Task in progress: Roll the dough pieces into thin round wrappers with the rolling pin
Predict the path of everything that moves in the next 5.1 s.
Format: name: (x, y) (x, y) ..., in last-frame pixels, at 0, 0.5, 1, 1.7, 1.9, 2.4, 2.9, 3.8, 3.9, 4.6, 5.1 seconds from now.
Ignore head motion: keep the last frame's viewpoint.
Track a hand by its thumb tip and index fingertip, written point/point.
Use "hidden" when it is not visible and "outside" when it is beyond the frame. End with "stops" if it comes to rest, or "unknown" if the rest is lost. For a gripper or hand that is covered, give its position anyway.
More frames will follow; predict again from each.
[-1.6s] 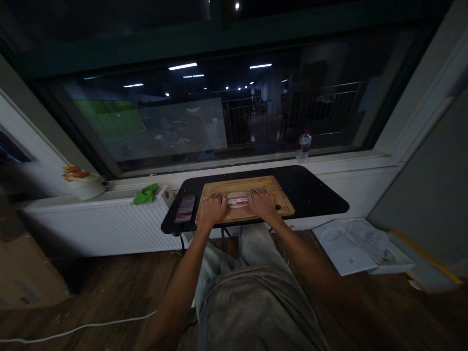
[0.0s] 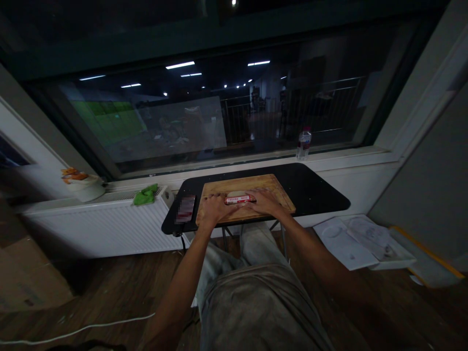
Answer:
left hand: (240, 204)/(226, 198) (241, 203)/(228, 199) (241, 203)/(229, 198) (236, 203)/(231, 197) (236, 202)/(231, 197) (236, 199)/(230, 191) (229, 195)/(229, 195) (230, 203)/(231, 198) (231, 205)/(231, 200) (229, 200)/(228, 195) (227, 197)/(228, 192)
right hand: (245, 203)/(245, 193) (244, 204)/(244, 193) (243, 204)/(243, 193) (243, 203)/(243, 195) (243, 202)/(243, 192) (243, 201)/(240, 187) (247, 195)/(245, 190) (249, 202)/(245, 195) (249, 204)/(245, 197) (244, 195)/(243, 188) (240, 189)/(239, 188)

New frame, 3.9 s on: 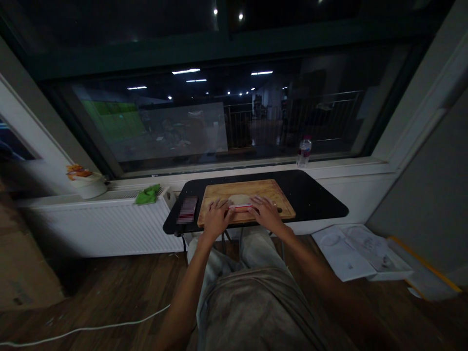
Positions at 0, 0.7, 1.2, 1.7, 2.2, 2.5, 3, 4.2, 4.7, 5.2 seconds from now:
wooden rolling pin with red and white label: (241, 209) (241, 205) (238, 201) (238, 198) (237, 197) (236, 197) (235, 197) (239, 181) (242, 187) (244, 198)
flat round piece of dough: (240, 201) (240, 201) (240, 201) (240, 201) (240, 201) (240, 201) (240, 201) (250, 204) (246, 204) (247, 206)
left hand: (232, 208)/(232, 203) (230, 204)/(230, 198) (228, 200)/(229, 195) (229, 194)/(228, 195) (232, 199)/(228, 199) (233, 201)/(229, 196) (231, 204)/(231, 196) (256, 211)/(249, 192) (244, 203)/(243, 192) (233, 191)/(234, 188)
right hand: (249, 208)/(245, 201) (245, 199)/(244, 192) (241, 193)/(240, 192) (237, 190)/(240, 191) (235, 184)/(237, 181) (229, 182)/(231, 176) (232, 180)/(233, 182) (252, 185)/(248, 178) (254, 189)/(247, 183) (253, 191)/(249, 191)

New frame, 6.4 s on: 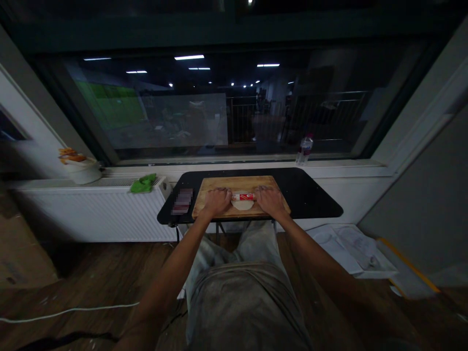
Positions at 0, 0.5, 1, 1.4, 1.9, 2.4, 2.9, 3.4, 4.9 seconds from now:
left hand: (229, 192)/(227, 193) (228, 195)/(230, 194) (228, 201)/(231, 197) (228, 206)/(231, 201) (228, 207)/(230, 202) (227, 192)/(229, 187) (227, 196)/(228, 192) (227, 193)/(227, 193) (227, 188)/(225, 184)
right hand: (256, 190)/(257, 191) (258, 197)/(259, 186) (259, 204)/(256, 193) (258, 207)/(254, 198) (258, 206)/(254, 199) (258, 191)/(256, 190) (259, 192)/(259, 191) (253, 210)/(256, 197) (253, 180)/(254, 181)

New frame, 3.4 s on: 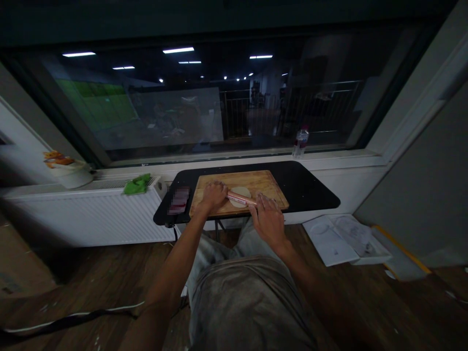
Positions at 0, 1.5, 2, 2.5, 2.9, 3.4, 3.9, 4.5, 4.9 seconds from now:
wooden rolling pin with red and white label: (240, 199) (239, 188) (242, 189) (243, 194) (245, 195) (247, 196) stops
left hand: (225, 191)/(224, 190) (224, 185)/(222, 181) (225, 189)/(222, 192) (233, 200)/(229, 195) (232, 198)/(230, 199) (235, 198)/(231, 199) (242, 203)/(232, 194) (234, 199)/(233, 196) (233, 200)/(233, 193)
right hand: (251, 206)/(254, 193) (250, 176)/(251, 177) unknown

